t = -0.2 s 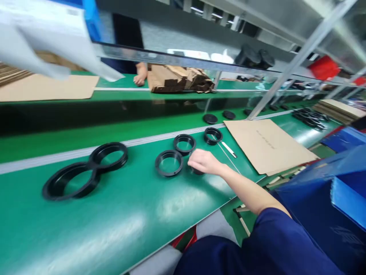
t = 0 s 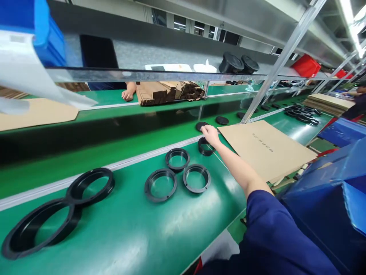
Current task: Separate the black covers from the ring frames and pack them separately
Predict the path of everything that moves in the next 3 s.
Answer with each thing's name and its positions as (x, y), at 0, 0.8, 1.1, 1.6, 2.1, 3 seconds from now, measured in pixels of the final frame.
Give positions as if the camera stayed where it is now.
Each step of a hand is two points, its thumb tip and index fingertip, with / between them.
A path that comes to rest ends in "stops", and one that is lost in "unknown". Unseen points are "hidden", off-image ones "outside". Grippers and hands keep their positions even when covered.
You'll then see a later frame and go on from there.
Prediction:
black round vent cover: (202, 126) (186, 161) (181, 238) (197, 261) (192, 243) (174, 215)
right hand: (201, 129)/(201, 134) (189, 173)/(187, 169) (189, 211)/(183, 213) (192, 207)/(172, 219) outside/(161, 223) (193, 170)/(178, 156)

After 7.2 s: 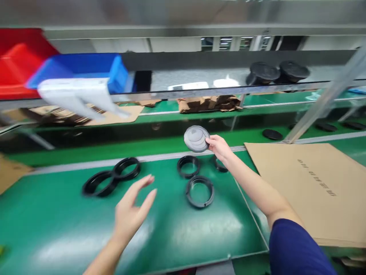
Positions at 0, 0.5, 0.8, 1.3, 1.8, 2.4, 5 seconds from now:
black round vent cover: (197, 138) (121, 234) (118, 249) (118, 242) (131, 216) (105, 233) hidden
right hand: (203, 138)/(207, 140) (135, 223)/(131, 213) (118, 234)/(122, 233) (128, 234)/(119, 223) (126, 243)/(126, 201) (98, 264)/(102, 219) unknown

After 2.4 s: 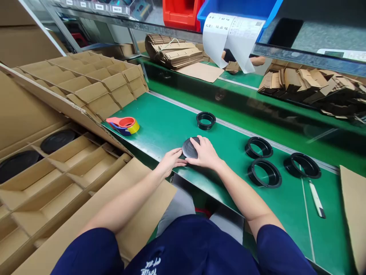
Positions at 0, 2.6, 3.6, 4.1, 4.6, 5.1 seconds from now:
black round vent cover: outside outside (244, 150) (223, 176) (230, 175) (224, 162)

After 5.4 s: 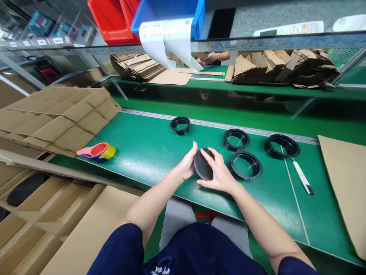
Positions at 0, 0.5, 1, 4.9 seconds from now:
black round vent cover: (204, 164) (206, 160) (189, 156) hidden
black ring frame: (180, 125) (188, 142) hidden hidden
left hand: (195, 140)/(203, 147) (184, 144)/(181, 139) (167, 161)/(167, 156) (197, 170)/(201, 160)
right hand: (197, 184)/(201, 151) (199, 174)/(203, 148) (183, 171)/(186, 147) (242, 240)/(247, 254)

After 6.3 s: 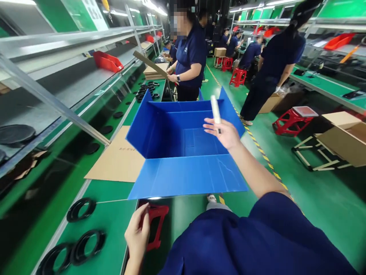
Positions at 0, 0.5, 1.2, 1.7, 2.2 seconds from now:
white utility knife: (216, 113) (295, 140) (261, 142) (247, 112) (207, 138)
left hand: (147, 213)/(148, 206) (233, 152)/(224, 152) (229, 154)/(226, 156) (259, 124)/(241, 112) (219, 141)/(208, 142)
right hand: (212, 125)/(212, 122) (298, 138)/(286, 142) (260, 141)/(260, 144) (259, 113)/(252, 119) unknown

